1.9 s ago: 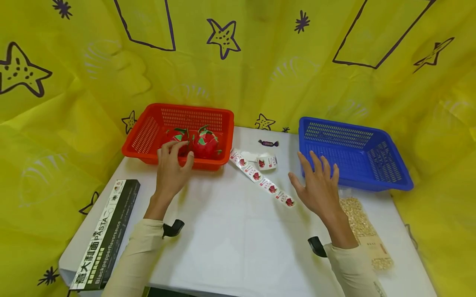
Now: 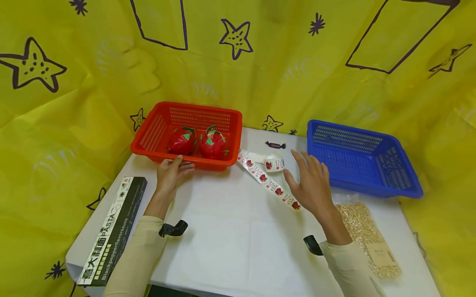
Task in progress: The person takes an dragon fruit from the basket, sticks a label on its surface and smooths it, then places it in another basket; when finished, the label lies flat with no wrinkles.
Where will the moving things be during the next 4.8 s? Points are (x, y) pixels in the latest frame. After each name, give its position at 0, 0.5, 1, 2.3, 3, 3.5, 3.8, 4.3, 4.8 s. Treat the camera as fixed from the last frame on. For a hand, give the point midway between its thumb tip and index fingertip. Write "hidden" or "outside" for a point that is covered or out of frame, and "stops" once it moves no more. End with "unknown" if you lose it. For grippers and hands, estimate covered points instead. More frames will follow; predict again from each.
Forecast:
red dragon fruit with green tips: (213, 144) (213, 144) (213, 144) (209, 143) (210, 143) (209, 141) (208, 137) (227, 132) (262, 165)
right hand: (293, 162) (255, 147) (228, 138) (206, 143) (206, 146) (205, 144) (205, 139) (226, 132) (260, 167)

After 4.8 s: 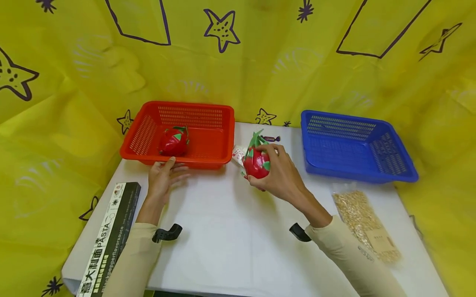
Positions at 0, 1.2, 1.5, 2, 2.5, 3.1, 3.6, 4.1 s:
red dragon fruit with green tips: (257, 162) (264, 213) (262, 214) (263, 214) (263, 214) (263, 217) stops
left hand: (175, 159) (176, 158) (176, 159) (176, 158) (177, 158) (183, 161) (218, 177) (257, 174)
right hand: (256, 163) (263, 215) (261, 216) (260, 216) (261, 217) (263, 213) (275, 200) (291, 180)

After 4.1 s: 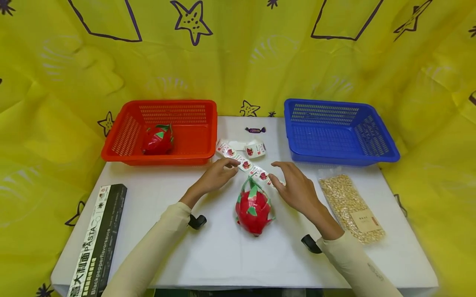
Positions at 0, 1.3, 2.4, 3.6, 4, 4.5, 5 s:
white fruit label sticker: (260, 173) (259, 172) (258, 169) (255, 166) (258, 166) (264, 163) (263, 183)
roll strip of fruit labels: (242, 161) (243, 157) (242, 155) (239, 152) (239, 155) stops
left hand: (242, 167) (240, 158) (247, 164) (245, 161) (242, 161) stops
right hand: (274, 171) (263, 164) (258, 158) (259, 161) (265, 162) (273, 159) (272, 175)

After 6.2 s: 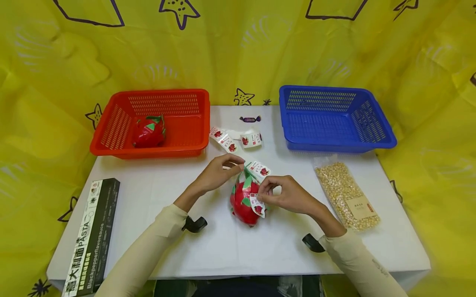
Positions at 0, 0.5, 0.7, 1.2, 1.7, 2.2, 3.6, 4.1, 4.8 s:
left hand: (247, 165) (259, 187) (259, 187) (260, 190) (259, 195) (259, 196) (216, 188) stops
right hand: (262, 198) (260, 197) (260, 194) (258, 195) (261, 195) (263, 183) (247, 192) (247, 191) (252, 184)

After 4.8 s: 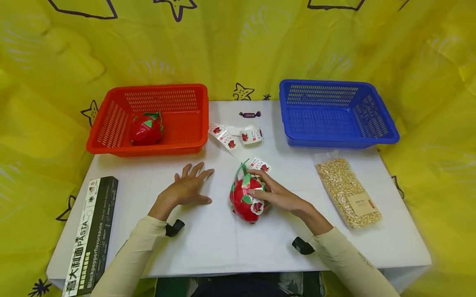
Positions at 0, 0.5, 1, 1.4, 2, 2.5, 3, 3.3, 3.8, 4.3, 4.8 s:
red dragon fruit with green tips: (248, 197) (248, 197) (246, 197) (245, 196) (262, 179) (286, 139) (303, 115) (307, 114) (302, 120) stops
white fruit label sticker: (257, 203) (257, 202) (255, 197) (253, 195) (270, 180) (295, 138) (310, 111) (311, 109) (304, 117) (303, 113) (305, 112)
right hand: (252, 181) (253, 180) (243, 192) (241, 192) (258, 175) (283, 134) (300, 107) (304, 106) (300, 117) (300, 115) (302, 112)

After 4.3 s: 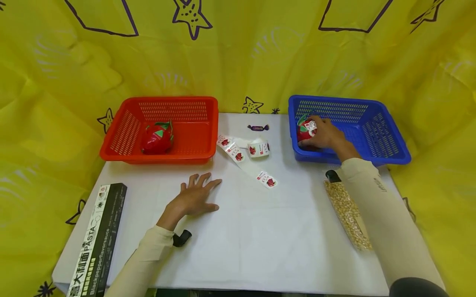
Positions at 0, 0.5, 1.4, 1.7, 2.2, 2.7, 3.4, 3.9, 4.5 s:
right hand: (309, 129) (311, 127) (314, 126) (313, 128) (312, 127) (313, 128) (315, 129) (317, 128) (295, 149)

